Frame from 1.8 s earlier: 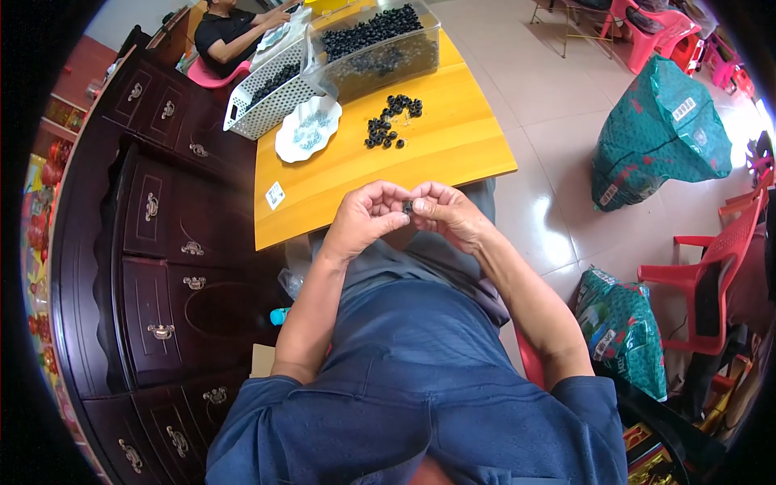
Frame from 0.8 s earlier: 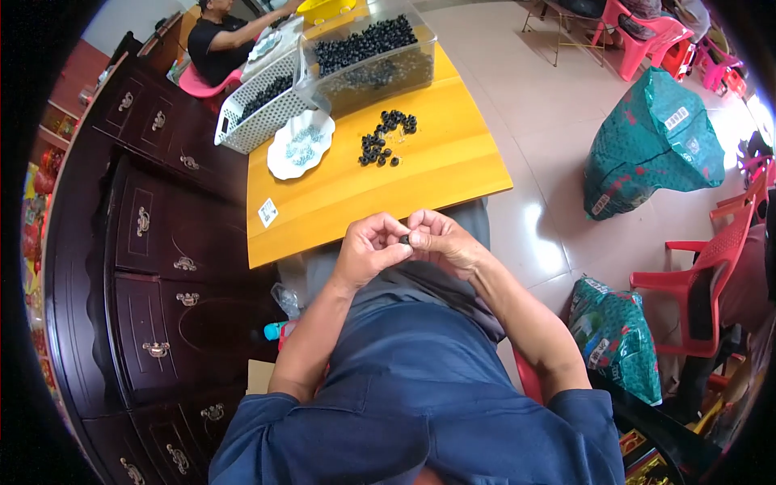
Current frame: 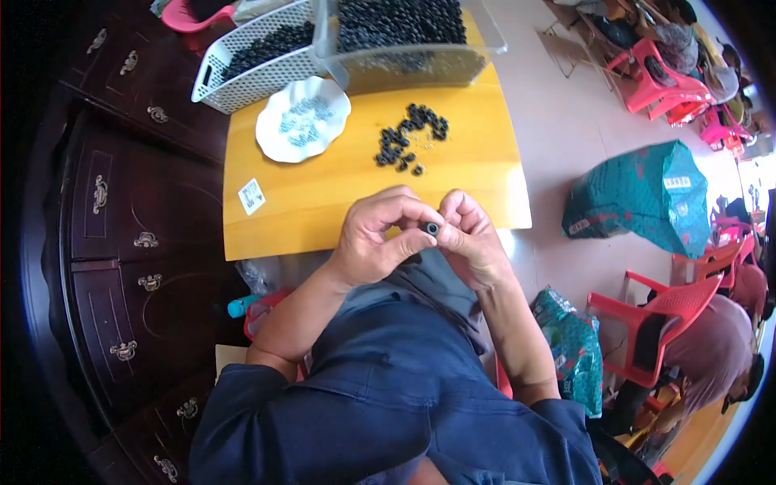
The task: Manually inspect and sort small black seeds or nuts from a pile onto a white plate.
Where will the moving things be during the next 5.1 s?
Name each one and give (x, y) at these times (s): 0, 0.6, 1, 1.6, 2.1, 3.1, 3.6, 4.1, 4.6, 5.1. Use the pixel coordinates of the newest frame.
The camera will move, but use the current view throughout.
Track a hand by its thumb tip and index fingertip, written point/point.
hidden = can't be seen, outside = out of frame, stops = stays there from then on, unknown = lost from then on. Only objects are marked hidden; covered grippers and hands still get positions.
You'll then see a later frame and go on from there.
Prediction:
small black round cap: hidden hidden hidden hidden (431, 178) (455, 221) (465, 217) (468, 214) (454, 220) (429, 220)
left hand: (434, 241)/(435, 224) (299, 119)/(306, 111) (347, 141)/(353, 129) (419, 182)/(418, 168) (433, 185)/(433, 175) (426, 149)/(426, 143) (431, 151)/(431, 147) (451, 196)/(453, 192) (449, 218)/(451, 212) (418, 218)/(424, 206)
right hand: (440, 230)/(446, 219) (350, 396)/(346, 368) (426, 449)/(421, 439) (391, 292)/(384, 271) (451, 214)/(444, 207) (465, 218)/(450, 217) (476, 219)/(461, 211) (479, 218)/(467, 209) (460, 220)/(445, 213) (441, 219)/(427, 216)

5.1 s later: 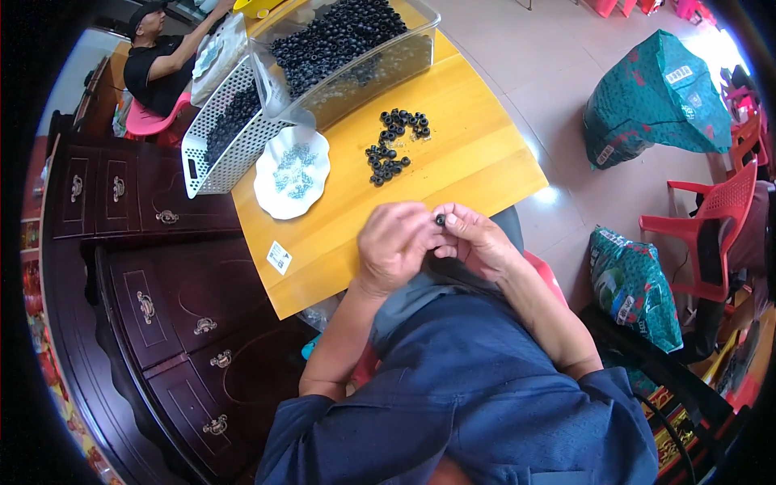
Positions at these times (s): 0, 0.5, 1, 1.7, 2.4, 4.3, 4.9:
small black round cap: (440, 219) (444, 217) (439, 216) (436, 220) (432, 235) hidden hidden
left hand: (427, 224)/(426, 212) (373, 184)/(368, 173) (376, 207)/(373, 200) (421, 227)/(420, 216) (428, 242)/(423, 224) (233, 149)/(227, 136) (383, 185)/(382, 170)
right hand: (451, 214)/(436, 216) (455, 215)/(441, 213) (448, 213)/(435, 211) (445, 217)/(437, 213) (442, 227)/(439, 225) (428, 244)/(428, 247) (431, 240)/(431, 244)

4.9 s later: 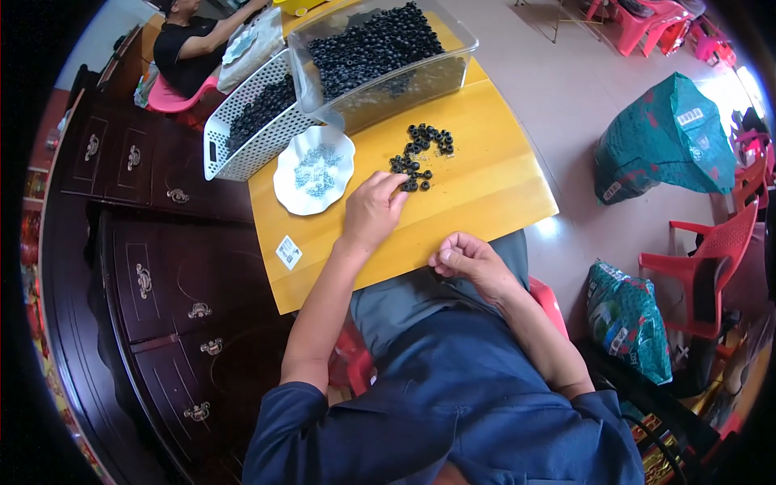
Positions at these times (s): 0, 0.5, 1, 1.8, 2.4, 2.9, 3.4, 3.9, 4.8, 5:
small black round cap: (404, 187) (414, 191) (450, 238) (473, 235) (475, 228) (462, 237) (459, 242) hidden hidden hidden
left hand: (404, 193)/(405, 179) (412, 200)/(411, 189) (450, 241)/(455, 227) (451, 161)/(451, 156) (451, 183)/(452, 181) (456, 236)/(456, 227) (453, 242)/(454, 235) (457, 248)/(463, 232) (403, 190)/(402, 183) (400, 194)/(398, 189)
right hand: (445, 251)/(444, 255) (444, 247)/(442, 253) (462, 229)/(446, 233) (478, 232)/(470, 233) (483, 231)/(472, 224) (473, 238)/(459, 230) (467, 242)/(453, 234) (470, 239)/(457, 234) (625, 428)/(597, 433) (629, 433)/(601, 441)

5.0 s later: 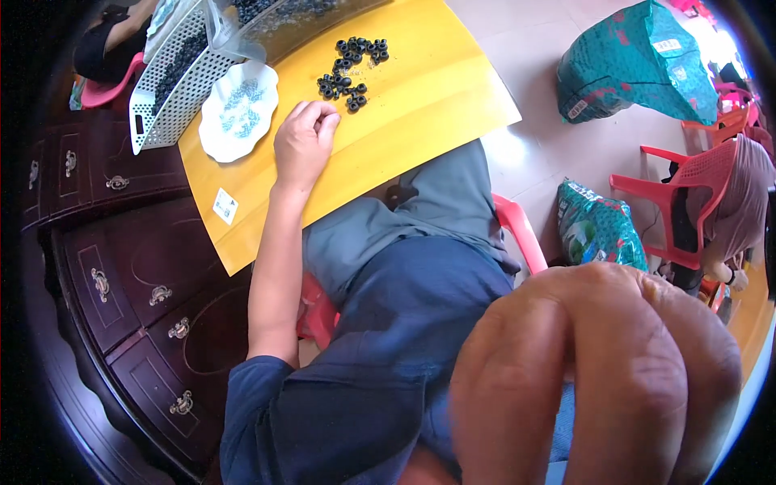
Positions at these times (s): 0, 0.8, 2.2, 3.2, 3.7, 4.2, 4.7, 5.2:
small black round cap: hidden (399, 156) (384, 179) (388, 179) (386, 182) (382, 177) (379, 199) (371, 184)
left hand: (332, 116)/(330, 112) (335, 149)/(330, 135) (379, 191)/(370, 175) (380, 187)/(379, 174) (378, 191)/(374, 172) (378, 184)/(371, 176) (376, 219)/(387, 187) (381, 196)/(371, 181)
right hand: (656, 418)/(616, 427) (412, 153)/(392, 157) (392, 174)/(375, 180) (398, 172)/(379, 179) (395, 174)/(383, 180) (389, 174)/(382, 178) (384, 199)/(379, 200) (378, 173)/(376, 185)

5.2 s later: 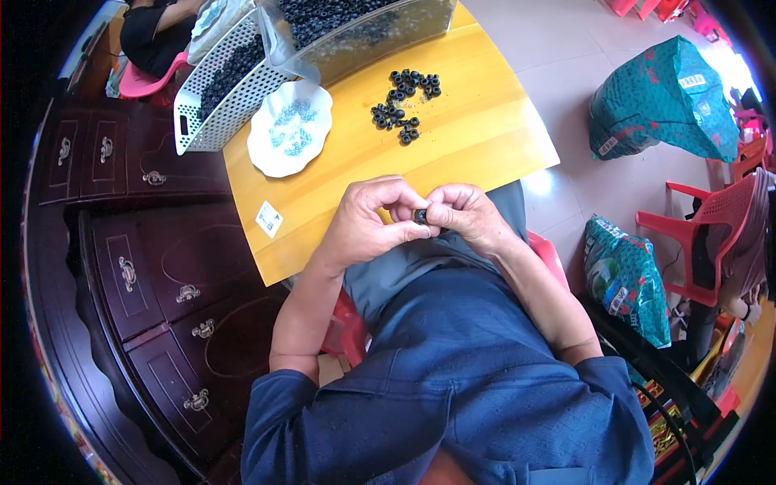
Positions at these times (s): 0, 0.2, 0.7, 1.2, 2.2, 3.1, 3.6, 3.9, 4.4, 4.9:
small black round cap: hidden hidden hidden hidden hidden hidden hidden (375, 119) (394, 142) (417, 170)
left hand: (429, 228)/(421, 213) (430, 230)/(418, 217) (434, 232)/(419, 219) (431, 229)/(428, 212) (350, 160)/(353, 151) (363, 151)/(360, 141) (389, 135)/(383, 122) (377, 126)/(376, 111) (380, 139)/(378, 133) (429, 194)/(431, 186)
right hand: (428, 206)/(424, 216) (428, 211)/(424, 220) (428, 214)/(429, 220) (427, 212)/(415, 218) outside (409, 366)/(399, 373) unknown

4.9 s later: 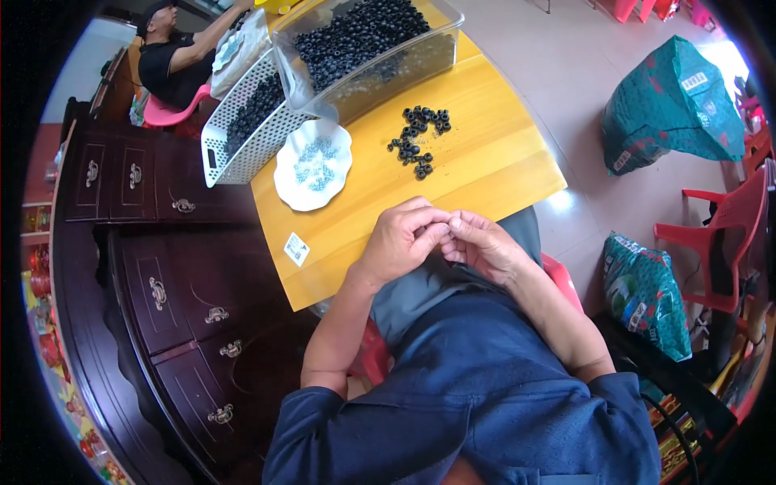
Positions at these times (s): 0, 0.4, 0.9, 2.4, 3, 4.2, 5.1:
small black round cap: (432, 203) (451, 226) (456, 225) (449, 224) hidden (452, 221) (448, 221)
left hand: (443, 226)/(445, 219) (419, 145)/(418, 141) (423, 141)/(415, 141) (434, 222)/(434, 217) (443, 231)/(448, 221) (407, 164)/(402, 160) (437, 224)/(437, 213)
right hand: (457, 219)/(443, 225) (459, 227)/(447, 219) (463, 226)/(452, 218) (457, 222)/(449, 214) (454, 223)/(455, 219) (462, 219)/(453, 214) (459, 221)/(450, 211)

